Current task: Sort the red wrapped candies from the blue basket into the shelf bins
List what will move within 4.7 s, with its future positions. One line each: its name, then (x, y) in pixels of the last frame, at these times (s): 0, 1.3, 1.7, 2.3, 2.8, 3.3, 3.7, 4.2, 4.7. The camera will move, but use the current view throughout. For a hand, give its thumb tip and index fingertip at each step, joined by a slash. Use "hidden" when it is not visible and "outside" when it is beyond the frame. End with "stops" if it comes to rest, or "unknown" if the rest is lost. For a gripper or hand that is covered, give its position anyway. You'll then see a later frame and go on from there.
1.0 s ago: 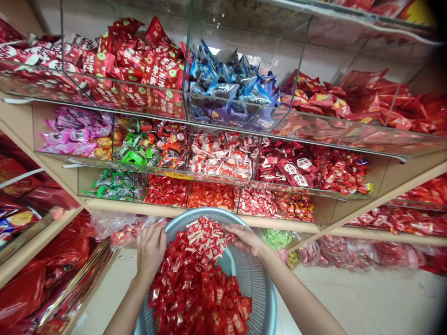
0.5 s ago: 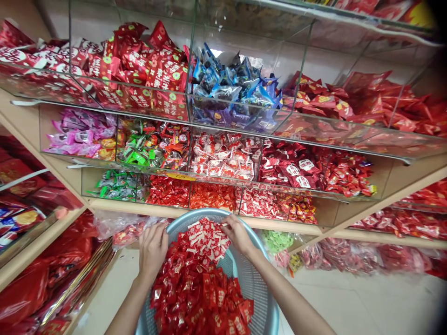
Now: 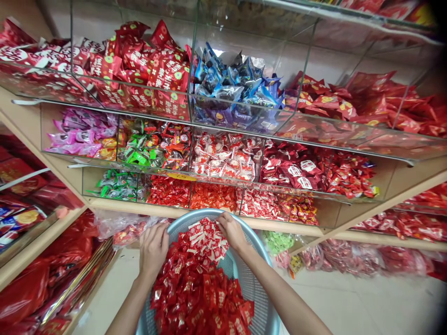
handful of red-and-white wrapped candies: (223, 226) (257, 207) (260, 206) hidden hidden hidden hidden hidden hidden
handful of red-and-white wrapped candies: hidden hidden hidden hidden hidden hidden (226, 249) (221, 261) (229, 273)
left hand: (166, 232)/(170, 225) (167, 233)/(170, 225) (167, 233)/(171, 225) (166, 233)/(171, 225) (166, 233)/(170, 225) (166, 232)/(170, 225) (211, 252)/(216, 241) (204, 251)/(210, 244) (205, 228)/(206, 226)
right hand: (220, 223)/(215, 223) (247, 214)/(250, 203) (251, 207)/(253, 200) (258, 198)/(261, 199) (255, 208)/(259, 205) (259, 204)/(263, 204) (223, 241)/(222, 241) (219, 253)/(215, 254) (231, 257)/(226, 259)

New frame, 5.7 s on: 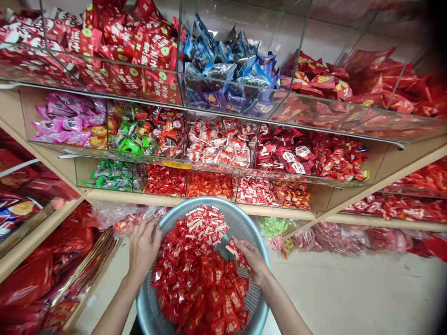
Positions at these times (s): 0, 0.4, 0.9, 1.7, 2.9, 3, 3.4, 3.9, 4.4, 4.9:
handful of red-and-white wrapped candies: (237, 252) (224, 237) (213, 214) (217, 213) (219, 202) (217, 203) hidden hidden hidden hidden
left hand: (159, 229)/(161, 219) (163, 231)/(163, 219) (162, 230)/(163, 218) (162, 230)/(162, 218) (162, 231)/(162, 219) (162, 230)/(162, 219) (160, 231)/(161, 219) (161, 230)/(161, 218) (162, 231)/(162, 218) (182, 235)/(184, 223)
right hand: (234, 239)/(236, 247) (220, 229)/(225, 237) (205, 203)/(211, 208) (214, 200)/(215, 205) (214, 203)/(214, 202) (212, 201)/(211, 201) (209, 201)/(206, 199) (206, 206)/(201, 205) (213, 206)/(208, 205) (213, 222)/(212, 218)

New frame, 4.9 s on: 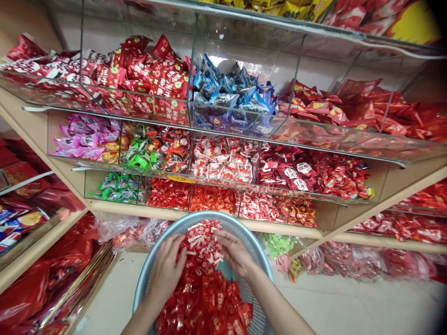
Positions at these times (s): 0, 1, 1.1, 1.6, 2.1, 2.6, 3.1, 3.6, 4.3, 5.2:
left hand: (185, 252)/(186, 238) (187, 236)/(189, 236) (188, 236)/(190, 236) (190, 238)/(193, 235) (182, 238)/(184, 232) (156, 241)/(158, 237) (154, 244)/(156, 238) (156, 245)/(158, 241) (157, 246)/(159, 241) (196, 248)/(197, 241)
right hand: (216, 238)/(216, 234) (228, 258)/(227, 255) (233, 257)/(232, 254) (253, 219)/(252, 217) (239, 209)/(245, 203) (240, 212)/(242, 204) (241, 209)/(241, 202) (239, 204)/(242, 203) (260, 194)/(263, 199) (212, 240)/(210, 241)

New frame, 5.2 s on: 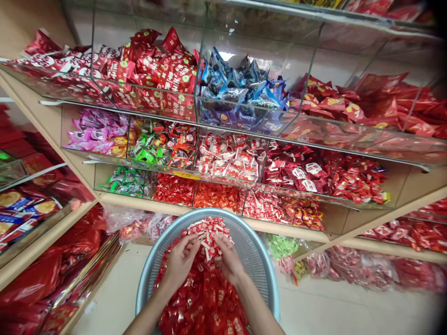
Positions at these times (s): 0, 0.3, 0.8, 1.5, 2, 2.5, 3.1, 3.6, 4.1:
handful of red-and-white wrapped candies: (210, 244) (206, 250) (205, 249) (215, 253) (212, 254) (221, 245) (214, 229) (215, 229) (231, 233)
left hand: (198, 243)/(200, 237) (202, 247)/(201, 242) (195, 238)/(194, 234) (198, 229)/(205, 220) (194, 238)/(199, 229) (169, 233)/(172, 225) stops
right hand: (215, 237)/(213, 238) (211, 241)/(209, 244) (213, 241)/(210, 242) (216, 241)/(215, 242) (214, 241)/(211, 241) (217, 229)/(219, 232) (209, 217)/(212, 220) (211, 217)/(213, 220) (229, 221)/(229, 222)

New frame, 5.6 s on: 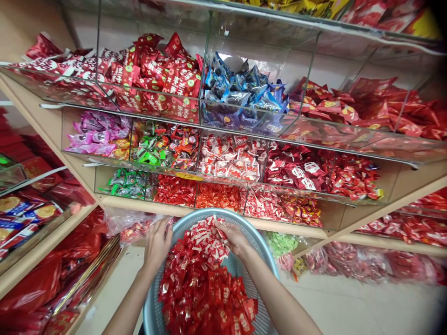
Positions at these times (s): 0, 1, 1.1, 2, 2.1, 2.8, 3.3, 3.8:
handful of red-and-white wrapped candies: (223, 231) (221, 253) (219, 252) (220, 248) (220, 248) (217, 242) (233, 253) hidden
right hand: (214, 222)/(216, 228) (211, 254)/(214, 261) (210, 253)/(214, 260) unknown

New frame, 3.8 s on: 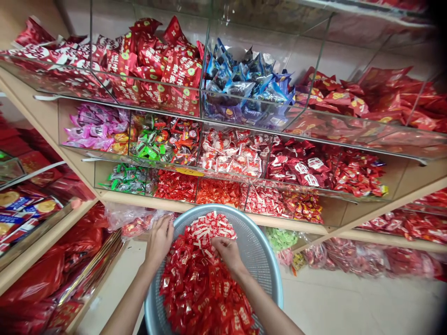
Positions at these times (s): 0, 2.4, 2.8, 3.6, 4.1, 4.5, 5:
handful of red-and-white wrapped candies: hidden (234, 245) (260, 218) hidden hidden hidden hidden

